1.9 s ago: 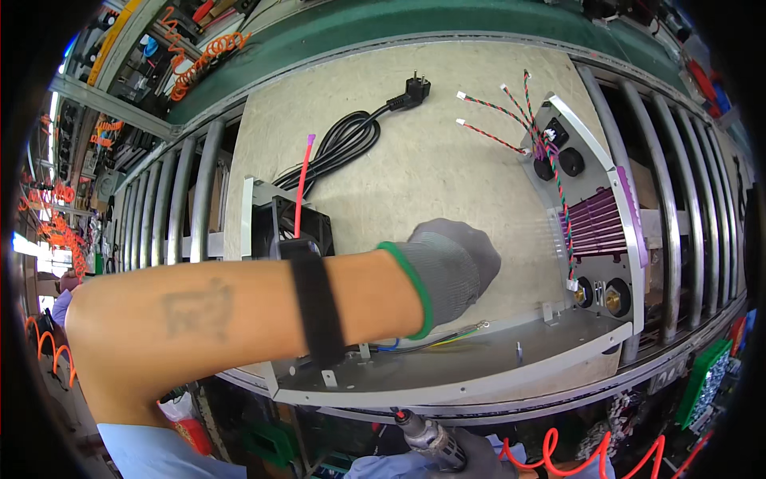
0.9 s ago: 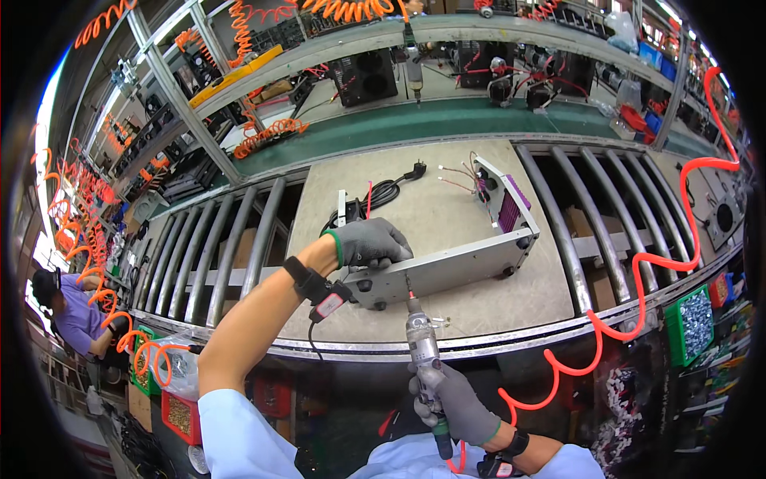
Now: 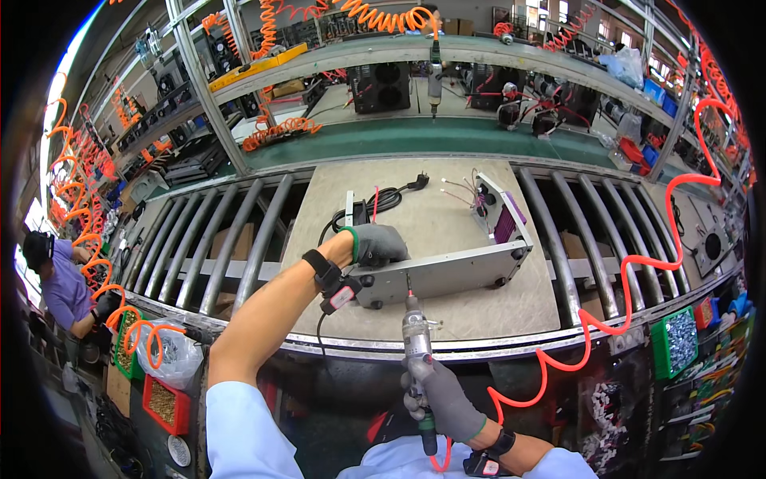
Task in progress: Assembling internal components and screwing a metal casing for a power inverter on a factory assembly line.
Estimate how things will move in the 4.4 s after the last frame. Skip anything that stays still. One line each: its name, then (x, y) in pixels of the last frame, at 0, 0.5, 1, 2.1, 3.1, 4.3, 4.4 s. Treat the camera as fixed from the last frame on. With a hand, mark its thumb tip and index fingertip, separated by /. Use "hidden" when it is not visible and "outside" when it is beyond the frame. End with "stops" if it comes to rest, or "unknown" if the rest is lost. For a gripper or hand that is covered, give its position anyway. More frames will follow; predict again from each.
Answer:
pneumatic screwdriver: (416, 347) (425, 355) (483, 371) (450, 406) (436, 358) (422, 360) (422, 360)
left hand: (397, 264)/(389, 266) (407, 243)/(398, 243) (437, 322)/(433, 319) (413, 349)/(416, 357) (392, 310)/(395, 305) (385, 291)/(395, 294) (385, 292)/(395, 294)
right hand: (411, 363)/(403, 366) (418, 373)/(420, 377) (472, 393)/(476, 390) (449, 434)/(448, 426) (430, 378)/(436, 382) (413, 381)/(416, 383) (413, 382)/(416, 384)

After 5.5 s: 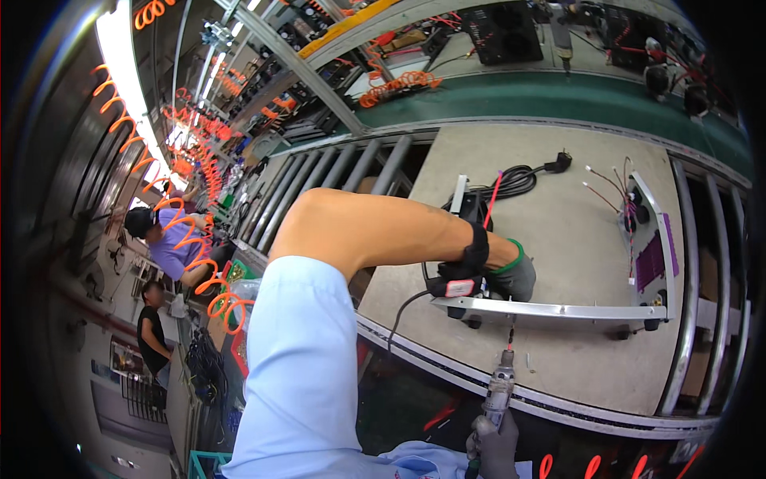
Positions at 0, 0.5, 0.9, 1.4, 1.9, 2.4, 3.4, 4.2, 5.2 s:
pneumatic screwdriver: (498, 398) (499, 395) (520, 420) (541, 440) (518, 442) (517, 446) (566, 409) (555, 413) (556, 411)
left hand: (498, 301)/(501, 299) (502, 296)/(512, 297) (573, 263)/(564, 254) (537, 361)/(536, 355) (529, 359)/(533, 367) (523, 370)/(523, 375) (583, 245)/(580, 246) (576, 317)/(571, 321) (560, 323)/(554, 319)
right hand: (482, 419)/(482, 416) (483, 415)/(483, 417) (499, 444)/(509, 439) (513, 462)/(527, 453) (489, 467)/(514, 450) (494, 469)/(509, 458) (544, 432)/(549, 426) (533, 434)/(540, 429) (537, 434)/(539, 436)

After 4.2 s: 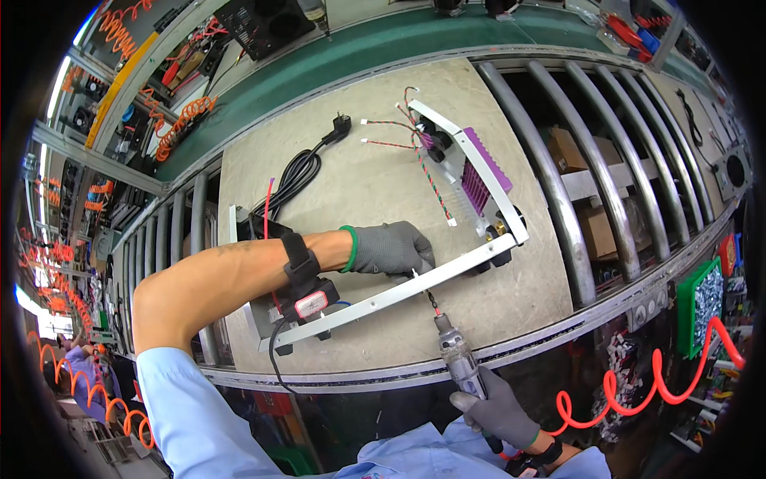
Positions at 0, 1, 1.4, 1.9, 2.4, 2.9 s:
pneumatic screwdriver: (462, 365) (461, 364) (460, 362) (485, 378) (612, 362) hidden
metal inverter casing with fan and power cord: (401, 293) (401, 293) (401, 293) (401, 293) (388, 263) (386, 292)
left hand: (423, 273)/(422, 277) (413, 283)/(407, 281) (402, 281)/(406, 277) (426, 227)/(387, 231) (340, 280)/(330, 276) (385, 330)/(372, 321)
right hand: (451, 397)/(459, 384) (456, 394)/(462, 391) (451, 390)/(460, 386) (484, 416)/(491, 390) (605, 369)/(624, 360) (645, 307)/(655, 299)

